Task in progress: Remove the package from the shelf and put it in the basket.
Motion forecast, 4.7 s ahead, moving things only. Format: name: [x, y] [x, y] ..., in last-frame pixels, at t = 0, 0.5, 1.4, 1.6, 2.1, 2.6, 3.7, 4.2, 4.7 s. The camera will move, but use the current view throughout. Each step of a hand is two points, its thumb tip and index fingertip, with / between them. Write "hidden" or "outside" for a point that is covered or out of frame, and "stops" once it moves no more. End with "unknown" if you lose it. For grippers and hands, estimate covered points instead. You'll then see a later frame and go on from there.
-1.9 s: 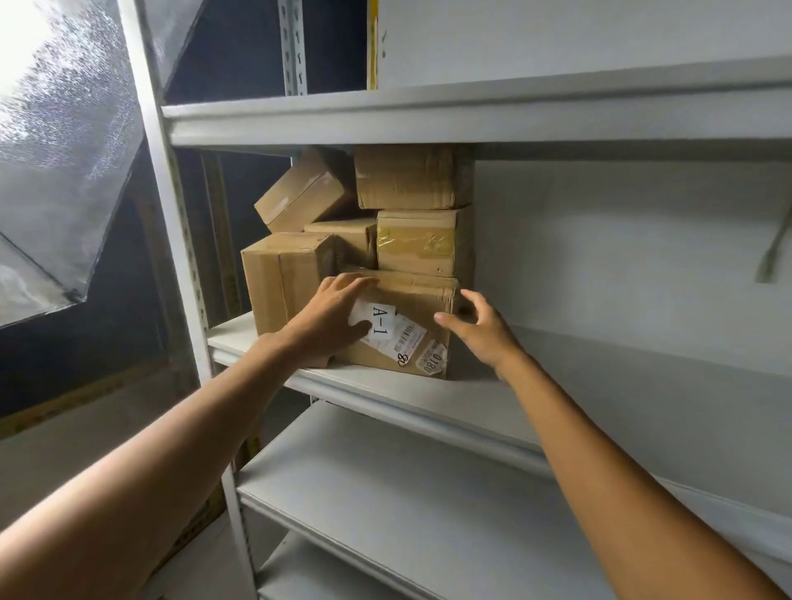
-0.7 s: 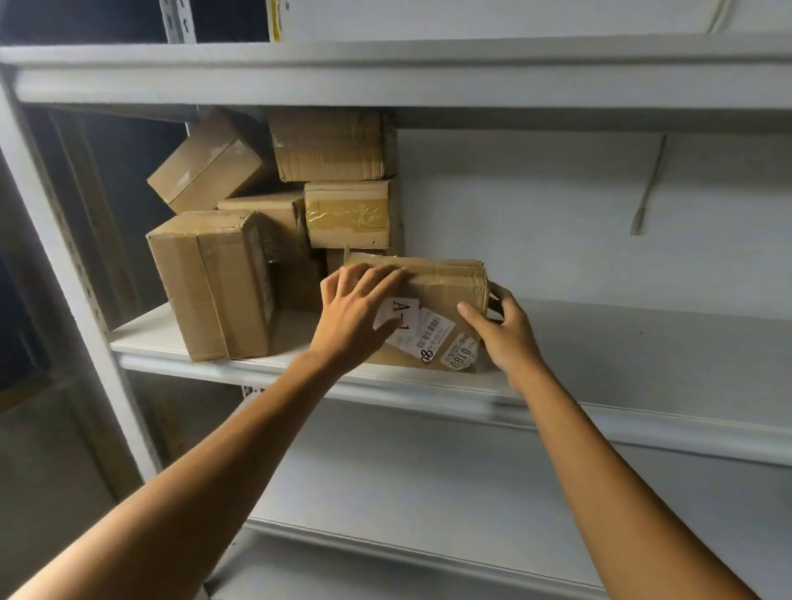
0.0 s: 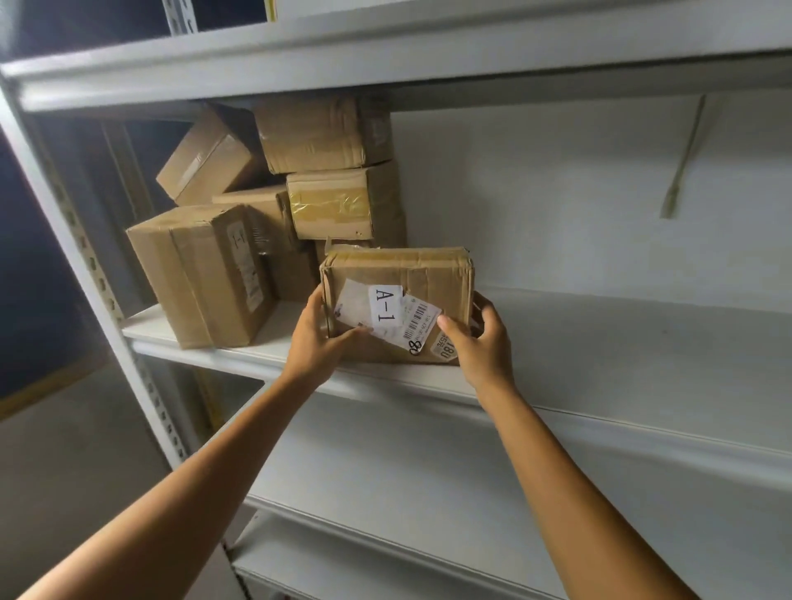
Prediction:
flat cardboard box labeled A-1: [397, 306] [579, 290] hidden hidden hidden hidden hidden hidden hidden
left hand: [373, 331]/[344, 283] [525, 314]/[502, 252] unknown
right hand: [440, 316]/[458, 293] [643, 319]/[668, 291] unknown

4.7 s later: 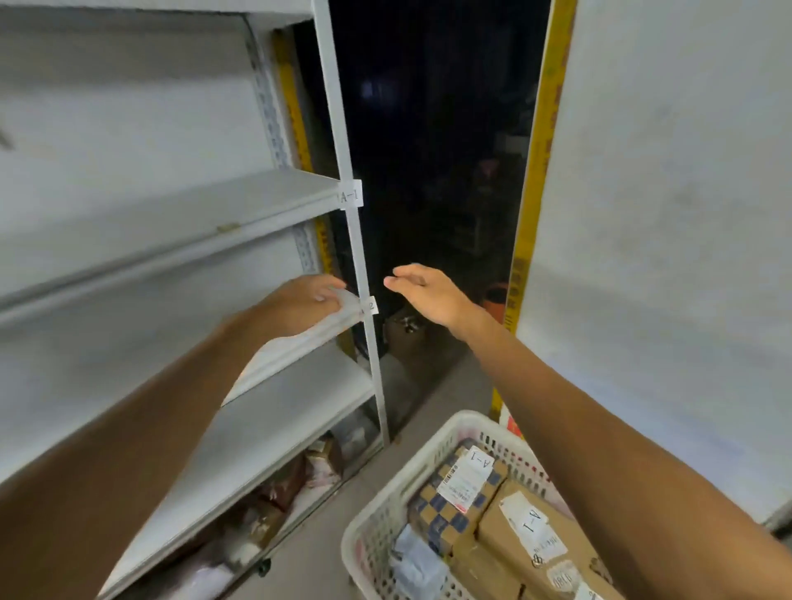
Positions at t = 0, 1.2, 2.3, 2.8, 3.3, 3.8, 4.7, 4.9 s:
narrow cardboard box with clear tape seam: hidden outside outside outside outside outside [233, 302] [319, 410]
left hand: [340, 300]/[346, 290] outside unknown
right hand: [386, 283]/[393, 274] outside outside outside outside outside [249, 321]/[293, 289] [320, 421]/[381, 404]

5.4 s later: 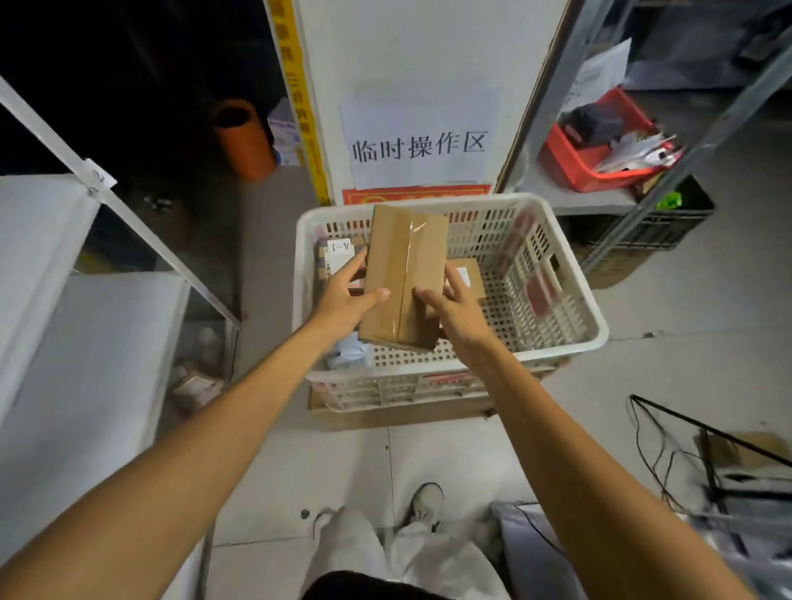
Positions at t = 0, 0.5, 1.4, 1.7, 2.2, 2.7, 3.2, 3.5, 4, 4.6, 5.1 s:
narrow cardboard box with clear tape seam: [405, 277] [445, 256] [525, 230] [519, 236] [510, 265] [510, 258] [518, 234] [518, 234] hidden hidden hidden
left hand: [387, 290]/[370, 245] [431, 265]/[416, 235] [501, 265]/[502, 240] [492, 271]/[500, 243] [491, 292]/[503, 272] [485, 297]/[489, 280] [431, 212]/[441, 195] [320, 120]/[315, 97] outside unknown
right hand: [414, 291]/[428, 260] [453, 270]/[468, 251] [497, 263]/[520, 239] [493, 268]/[515, 247] [497, 299]/[502, 277] [491, 288]/[498, 271] [452, 216]/[466, 196] [354, 92]/[359, 72] [44, 34]/[37, 25] unknown

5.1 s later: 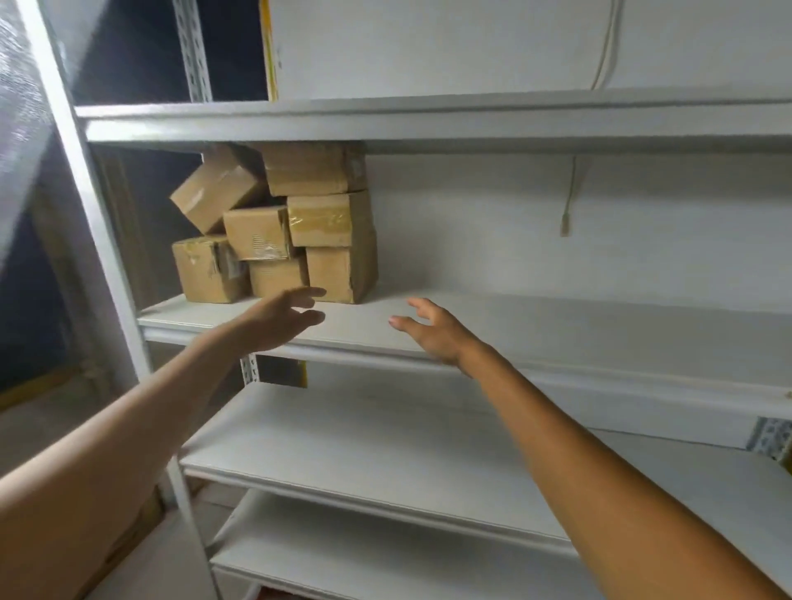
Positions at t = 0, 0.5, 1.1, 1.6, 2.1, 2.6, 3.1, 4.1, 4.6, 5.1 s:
cardboard box labeled A-2: [314, 168] [314, 168] [314, 168] [314, 168] [313, 172] [318, 170] [327, 170] [424, 218] [526, 263] [727, 348]
left hand: [323, 313]/[325, 290] [286, 279]/[285, 262] [265, 222]/[265, 207] [279, 188]/[274, 171] [285, 176]/[280, 170] [293, 177]/[277, 161] [295, 171]/[281, 156] [387, 221]/[380, 195] [479, 230]/[476, 243] [670, 296]/[684, 303]
right hand: [388, 316]/[404, 297] [350, 263]/[356, 254] [338, 205]/[347, 192] [335, 177]/[356, 172] [337, 173]/[348, 167] [340, 173]/[354, 166] [352, 174]/[365, 167] [469, 214]/[474, 215] [590, 264]/[588, 265] outside

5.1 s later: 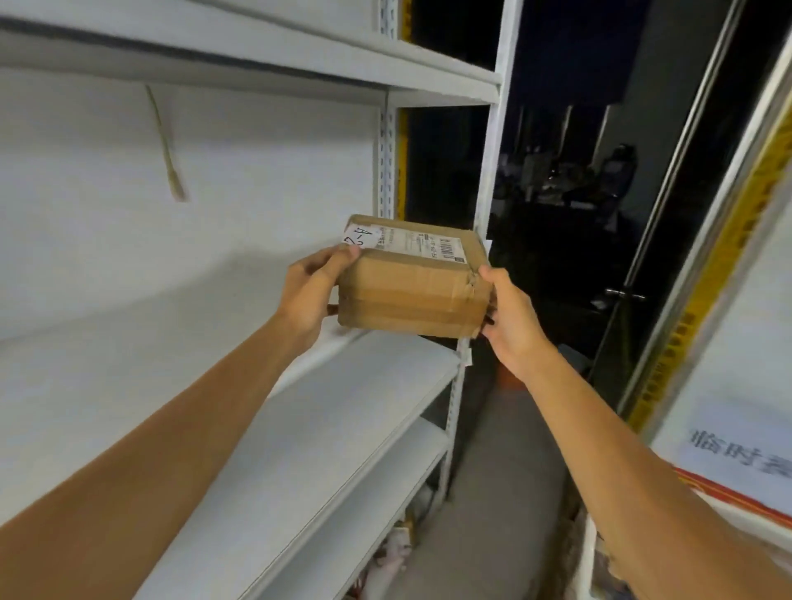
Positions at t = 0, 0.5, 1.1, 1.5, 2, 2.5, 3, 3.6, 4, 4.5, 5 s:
cardboard box labeled A-2: [412, 278] [700, 395] [776, 511] [752, 535] [713, 523] [707, 522] [689, 516] stops
left hand: [356, 247]/[363, 249] [625, 366]/[624, 359] [710, 487]/[696, 456] [701, 521]/[693, 491] [677, 523]/[665, 489] [669, 518]/[659, 486] [677, 485]/[684, 483] [590, 414]/[585, 398] [425, 423]/[410, 405] outside unknown
right hand: [479, 271]/[467, 265] [767, 413]/[751, 407] outside [789, 575]/outside [740, 555]/[742, 541] [737, 553]/[738, 553] [735, 496]/[733, 495] [612, 398]/[597, 388] [480, 389]/[452, 365] outside outside

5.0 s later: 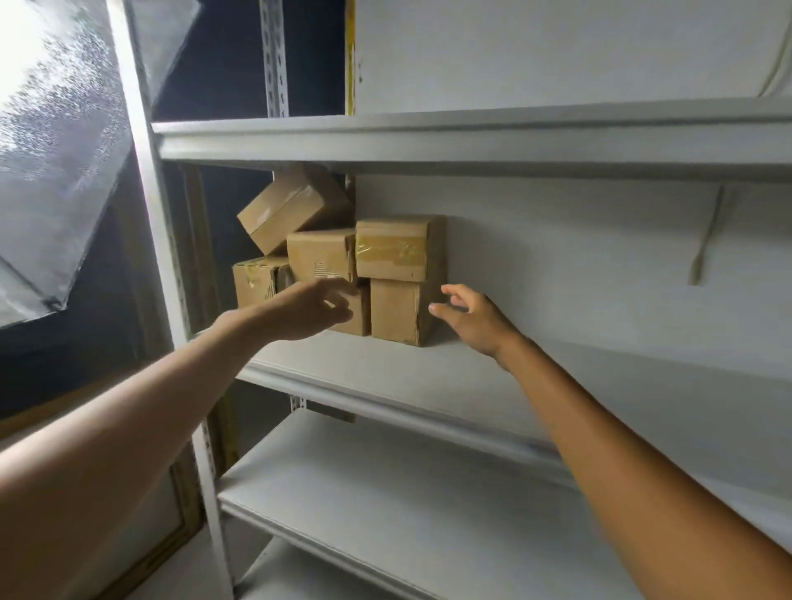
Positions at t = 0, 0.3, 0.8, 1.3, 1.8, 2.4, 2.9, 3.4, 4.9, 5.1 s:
cardboard box with yellow tape: [400, 249] [400, 249] [408, 256] [434, 260] [434, 266] [445, 263] [537, 280] outside hidden hidden
left hand: [349, 313]/[360, 292] [346, 265]/[351, 236] [376, 251]/[368, 213] [396, 260]/[388, 213] [408, 284]/[400, 236] [409, 278]/[400, 248] [477, 290]/[470, 249] outside unknown
right hand: [428, 303]/[437, 286] [433, 256]/[438, 246] [426, 218]/[428, 235] [446, 228]/[453, 242] [456, 254]/[458, 253] [434, 285]/[462, 257] [525, 299]/[549, 279] outside unknown

